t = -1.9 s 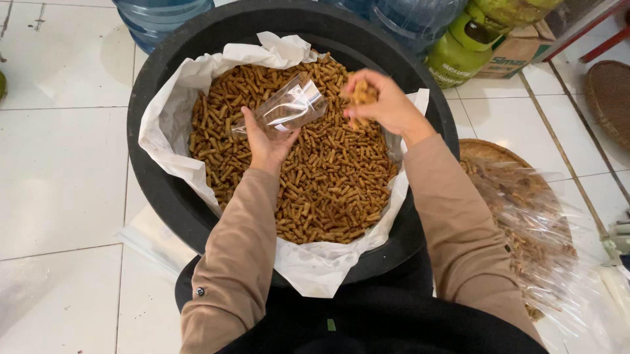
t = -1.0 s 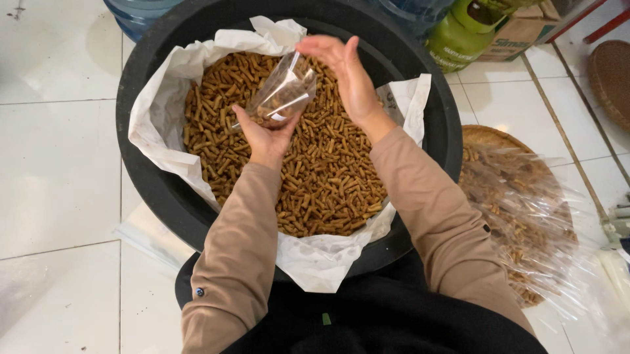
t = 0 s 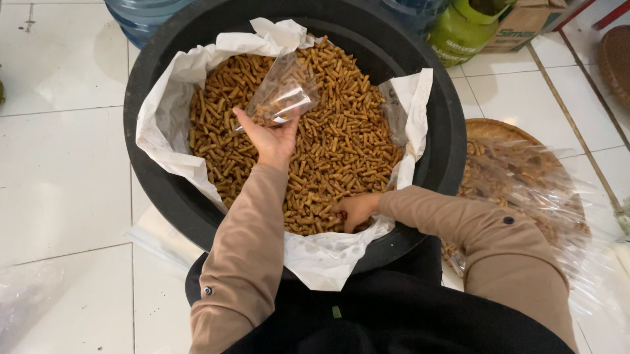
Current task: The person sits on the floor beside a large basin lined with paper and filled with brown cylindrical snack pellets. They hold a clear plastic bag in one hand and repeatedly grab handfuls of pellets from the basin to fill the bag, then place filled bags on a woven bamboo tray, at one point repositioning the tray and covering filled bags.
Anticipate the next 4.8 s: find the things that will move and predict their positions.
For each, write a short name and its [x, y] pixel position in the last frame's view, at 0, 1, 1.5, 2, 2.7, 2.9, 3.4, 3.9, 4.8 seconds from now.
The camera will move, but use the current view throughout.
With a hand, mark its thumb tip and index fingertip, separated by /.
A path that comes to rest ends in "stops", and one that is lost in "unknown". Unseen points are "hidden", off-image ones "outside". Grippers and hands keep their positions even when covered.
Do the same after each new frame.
clear plastic snack bag: [280, 94] [292, 95] [291, 98] [295, 107] [264, 92] [268, 95] [300, 99] [320, 127] [523, 152]
left hand: [231, 109]/[259, 96] [243, 116]/[267, 100] [243, 116]/[271, 93] [252, 83]/[274, 80] [222, 96]/[234, 80] [233, 90]/[246, 77] [264, 109]/[279, 97] [297, 124]/[323, 119] [284, 141]/[287, 144]
right hand: [347, 233]/[330, 212] [331, 32]/[325, 25] [337, 34]/[297, 59] [324, 130]/[300, 109] [324, 210]/[314, 199] [327, 198]/[325, 197] [311, 88]/[311, 70] [340, 152]/[332, 134] [531, 160]/[519, 138]

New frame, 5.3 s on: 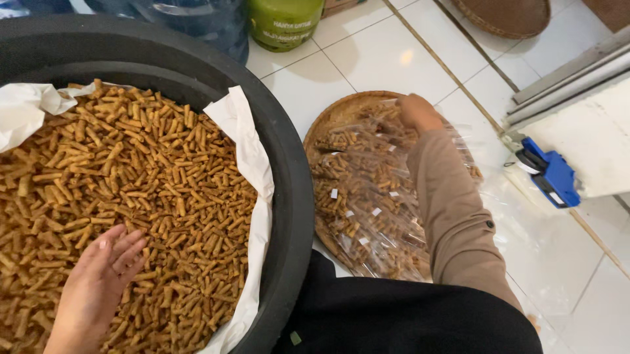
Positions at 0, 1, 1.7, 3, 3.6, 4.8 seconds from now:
clear plastic snack bag: hidden hidden outside [94, 245] outside [37, 210]
left hand: [102, 239]/[122, 229] outside outside [63, 210]/[42, 209] [128, 290]/[61, 258] outside
right hand: [396, 116]/[397, 104] [197, 297]/[185, 278] [203, 271]/[183, 253] [117, 207]/[94, 198] [113, 268]/[73, 246] [189, 305]/[194, 262]

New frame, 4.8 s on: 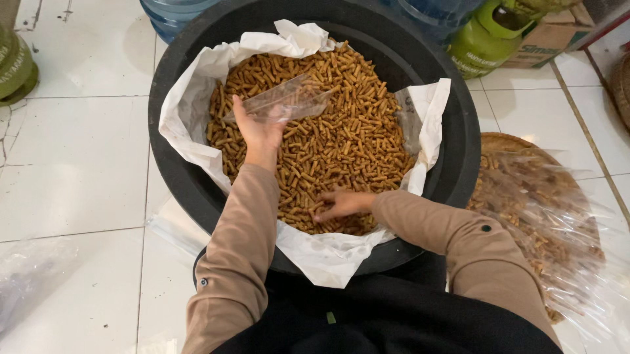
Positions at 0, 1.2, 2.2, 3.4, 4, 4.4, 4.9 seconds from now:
clear plastic snack bag: [281, 102] [284, 95] [292, 86] [295, 91] [288, 100] [284, 93] [288, 92]
left hand: [231, 91]/[254, 91] [240, 108]/[267, 95] [232, 96]/[257, 91] [244, 107]/[277, 89] [235, 102]/[255, 79] [234, 109]/[253, 88] [237, 112]/[259, 93]
right hand: [316, 219]/[320, 197] [295, 71]/[289, 61] [323, 238]/[306, 214] [304, 52]/[287, 31] [308, 200]/[307, 175] [345, 237]/[345, 231] [327, 54]/[332, 49]

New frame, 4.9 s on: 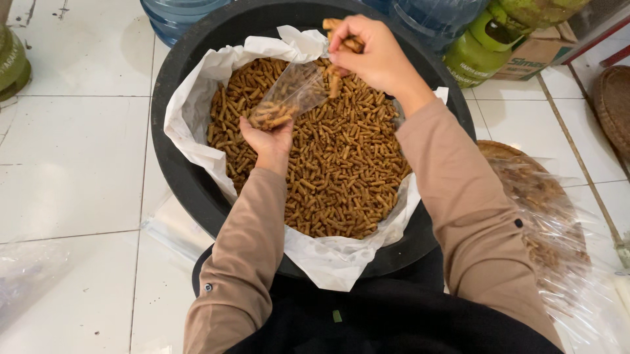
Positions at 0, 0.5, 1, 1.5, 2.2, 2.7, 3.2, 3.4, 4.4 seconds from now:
clear plastic snack bag: [290, 96] [288, 95] [382, 137] [583, 174] [509, 162] hidden hidden hidden hidden
light woven bamboo tray with snack bags: [522, 228] [522, 228] [522, 228] [522, 228] [495, 228] [539, 218] [550, 225] [565, 231] [542, 215]
left hand: [237, 114]/[259, 96] [240, 115]/[262, 94] [380, 128]/[385, 125] [504, 226]/[488, 217] [412, 227]/[401, 228] [465, 295]/[451, 299] [483, 261]/[482, 256] [542, 250]/[541, 242] [452, 167]/[444, 164]
right hand: [331, 60]/[337, 55] [325, 60]/[324, 57] [410, 174]/[410, 131] [569, 206]/[601, 174] [504, 151]/[508, 142] [523, 297]/[531, 292] outside outside [549, 311]/[540, 306]

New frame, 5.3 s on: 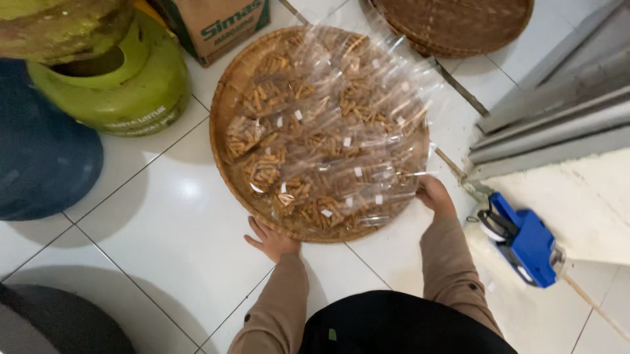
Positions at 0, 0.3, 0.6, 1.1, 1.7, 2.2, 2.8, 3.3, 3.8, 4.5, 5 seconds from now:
light woven bamboo tray with snack bags: [321, 135] [320, 135] [320, 135] [320, 135] [320, 135] [320, 135] [320, 135] [320, 135] [325, 130] [399, 33] outside
stack of dark brown woven trays: [453, 18] [453, 18] [449, 3] [469, 1] [438, 81] [561, 294] outside outside outside outside hidden
left hand: [294, 223]/[269, 210] [292, 241]/[269, 227] [287, 238]/[262, 227] [293, 234]/[266, 223] [286, 219]/[262, 203] [299, 301]/[300, 285] outside [255, 265]/[238, 250] [259, 201]/[221, 177] [320, 193]/[267, 154] [318, 207]/[272, 177]
right hand: [410, 171]/[404, 172] [463, 89]/[462, 78] [410, 50]/[410, 36] [448, 32]/[453, 13] [586, 174]/outside outside outside [416, 349]/[412, 344] [327, 220]/[330, 209] [361, 131]/[349, 130] [382, 71]/[376, 66]

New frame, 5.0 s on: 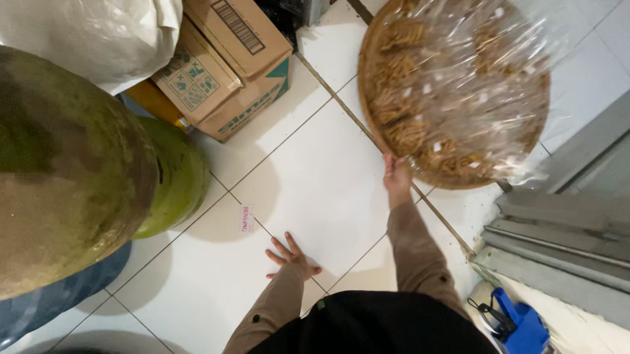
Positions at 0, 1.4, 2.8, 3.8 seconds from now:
light woven bamboo tray with snack bags: [455, 87] outside hidden hidden
left hand: [327, 269]/[285, 232] outside unknown
right hand: [404, 141]/[398, 132] outside outside outside

